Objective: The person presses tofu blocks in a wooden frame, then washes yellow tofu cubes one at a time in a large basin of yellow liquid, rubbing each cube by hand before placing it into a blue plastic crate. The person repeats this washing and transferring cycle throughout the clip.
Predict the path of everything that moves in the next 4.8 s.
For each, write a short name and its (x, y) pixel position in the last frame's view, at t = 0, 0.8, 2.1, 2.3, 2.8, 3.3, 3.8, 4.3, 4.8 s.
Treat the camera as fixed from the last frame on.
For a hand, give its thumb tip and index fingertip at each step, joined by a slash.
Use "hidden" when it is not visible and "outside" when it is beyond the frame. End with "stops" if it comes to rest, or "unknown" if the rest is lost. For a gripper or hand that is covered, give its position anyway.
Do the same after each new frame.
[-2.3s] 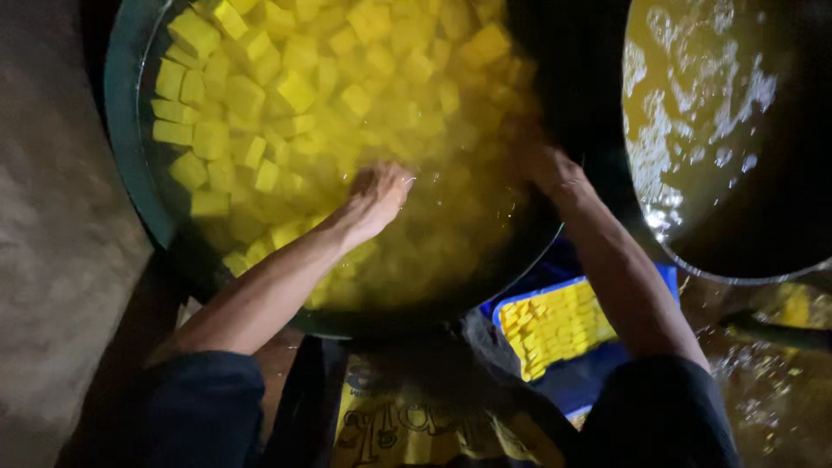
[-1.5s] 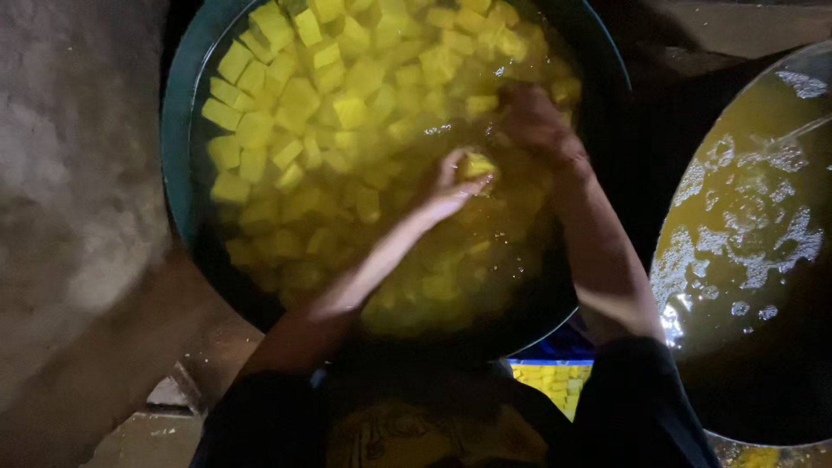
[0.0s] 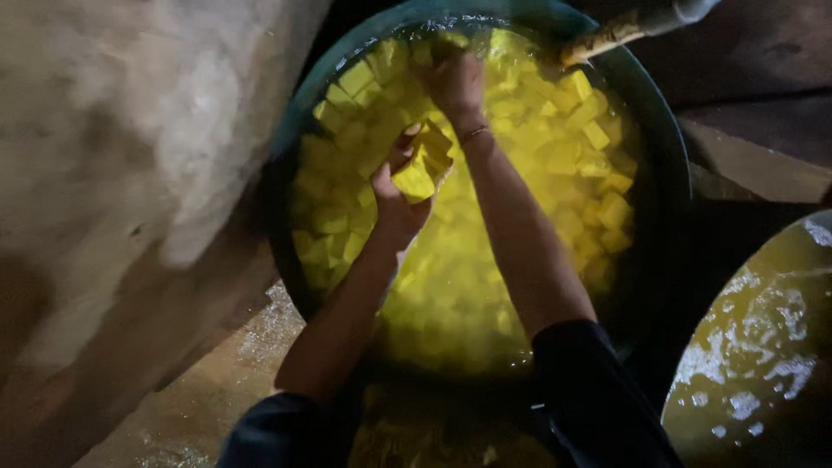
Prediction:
stack of yellow tofu cubes: (421, 165) (525, 235) outside hidden hidden hidden hidden hidden hidden
stack of yellow tofu cubes: hidden hidden hidden hidden hidden hidden (505, 178) (502, 180) (358, 131)
left hand: (403, 149)/(413, 125) (513, 197)/(533, 187) (581, 378)/(590, 351) (482, 310)/(486, 288) (462, 280)/(466, 274) (501, 193)/(501, 182) (511, 177)/(522, 146) (486, 154)/(502, 146) (319, 116)/(340, 93)
right hand: (399, 41)/(420, 43) (529, 263)/(552, 235) (481, 430)/(500, 441) (559, 451)/(577, 460) (505, 305)/(515, 296) (532, 160)/(542, 148) (559, 194)/(546, 183) (503, 182)/(508, 135) (430, 105)/(419, 96)

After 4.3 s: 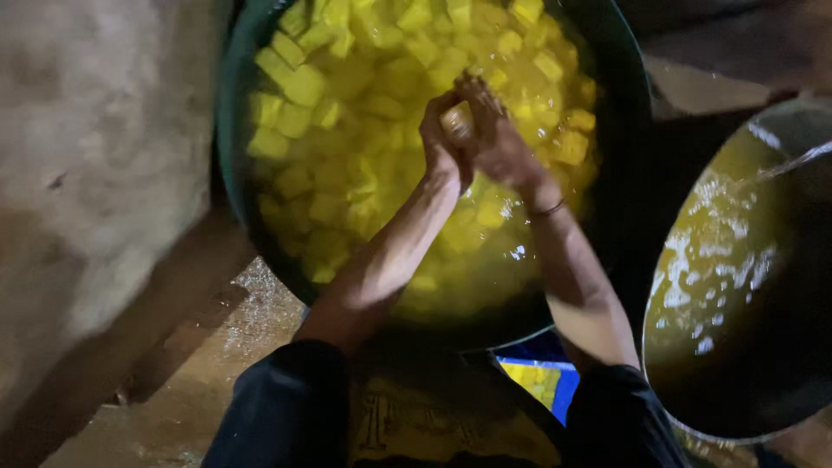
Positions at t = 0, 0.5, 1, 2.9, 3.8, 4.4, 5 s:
stack of yellow tofu cubes: (456, 124) (295, 80) (309, 92) (503, 372) hidden hidden hidden
stack of yellow tofu cubes: hidden hidden hidden hidden hidden (463, 167) (497, 146)
left hand: (438, 99)/(453, 90) (249, 66)/(268, 37) (273, 68)/(284, 43) (532, 218)/(534, 197) (497, 204)/(506, 175) (465, 171)/(472, 157) (478, 121)/(496, 117)
right hand: (457, 123)/(456, 70) (371, 46)/(358, 36) (330, 9)/(330, 5) (513, 355)/(518, 357) (539, 197)/(546, 185) (506, 99)/(514, 76) (498, 138)/(511, 113)

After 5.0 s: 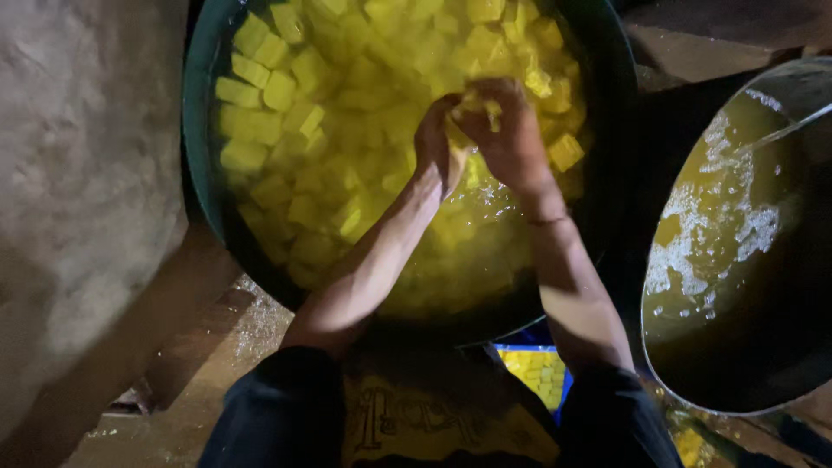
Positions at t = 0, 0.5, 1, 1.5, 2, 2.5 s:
stack of yellow tofu cubes: (464, 124) (366, 65) (339, 82) (399, 114) (528, 216) (527, 409)
left hand: (444, 98)/(465, 93) (327, 55)/(355, 34) (307, 59)/(322, 39) (389, 77)/(403, 69) (516, 172)/(545, 183) (604, 423)/(597, 378)
right hand: (460, 114)/(472, 84) (456, 169)/(456, 152) (386, 118)/(378, 109) (453, 144)/(449, 122) (509, 234)/(579, 187) (550, 419)/(539, 401)

